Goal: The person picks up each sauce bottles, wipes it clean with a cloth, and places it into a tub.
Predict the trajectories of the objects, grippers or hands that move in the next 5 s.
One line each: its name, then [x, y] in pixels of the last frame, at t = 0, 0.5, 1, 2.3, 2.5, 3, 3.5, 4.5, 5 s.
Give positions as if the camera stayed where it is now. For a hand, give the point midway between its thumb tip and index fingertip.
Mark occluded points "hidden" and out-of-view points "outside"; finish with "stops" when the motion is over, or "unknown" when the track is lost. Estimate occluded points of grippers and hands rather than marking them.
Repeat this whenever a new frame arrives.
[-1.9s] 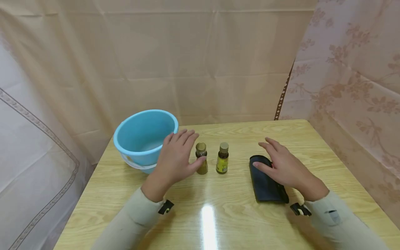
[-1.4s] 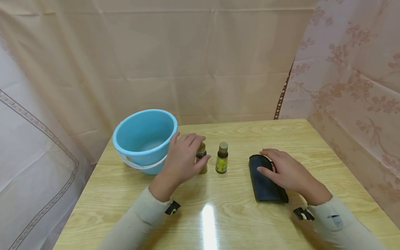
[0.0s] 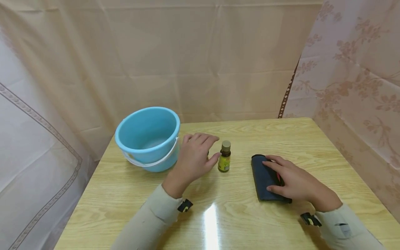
small sauce bottle with yellow-green label: [224, 158] [224, 158] [224, 158] [225, 160] [225, 161] [226, 165] [228, 169] stops
left hand: [220, 147] [223, 148] [226, 147] [230, 149] [230, 151] [231, 154] [233, 157] stops
right hand: [264, 174] [264, 169] [265, 168] [262, 168] [264, 166] [263, 168] [266, 169] [264, 164] [263, 164]

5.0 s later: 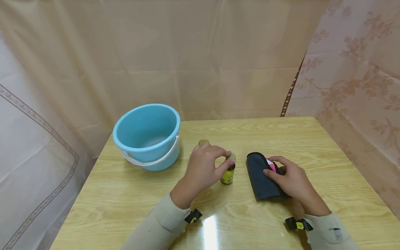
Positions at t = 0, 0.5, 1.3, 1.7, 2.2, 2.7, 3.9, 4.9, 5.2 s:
dark folded cloth with pink tag: [265, 177] [264, 170] [254, 165] [253, 162] [250, 165] [248, 168] [247, 178] stops
right hand: [265, 164] [267, 158] [261, 155] [260, 152] [255, 155] [253, 159] [246, 167] stops

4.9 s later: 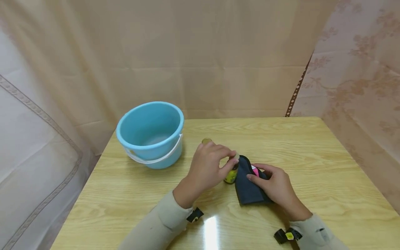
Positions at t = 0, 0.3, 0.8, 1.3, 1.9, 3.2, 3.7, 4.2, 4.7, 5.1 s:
dark folded cloth with pink tag: [251, 182] [250, 180] [253, 173] [253, 172] [251, 177] [250, 180] [254, 173] [252, 173] [251, 177] [251, 179]
right hand: [250, 169] [250, 167] [258, 161] [257, 161] [252, 166] [251, 167] [258, 162] [256, 163] [251, 166] [250, 169]

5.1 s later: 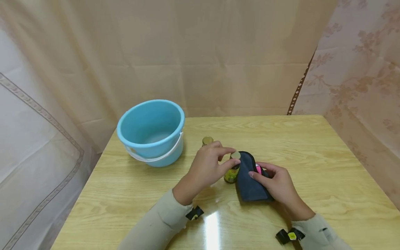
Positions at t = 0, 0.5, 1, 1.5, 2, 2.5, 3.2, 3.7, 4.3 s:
right hand: [252, 168] [252, 169] [252, 167] [255, 164] [261, 161] [257, 162] [252, 166] stops

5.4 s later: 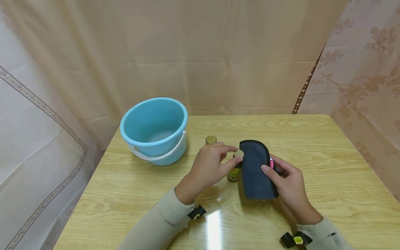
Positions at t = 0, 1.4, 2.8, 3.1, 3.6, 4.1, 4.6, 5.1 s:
dark folded cloth with pink tag: [258, 171] [255, 182] [258, 175] [258, 172] [257, 174] [256, 177] [255, 182] [255, 183]
right hand: [265, 161] [255, 169] [263, 163] [266, 162] [260, 164] [256, 167] stops

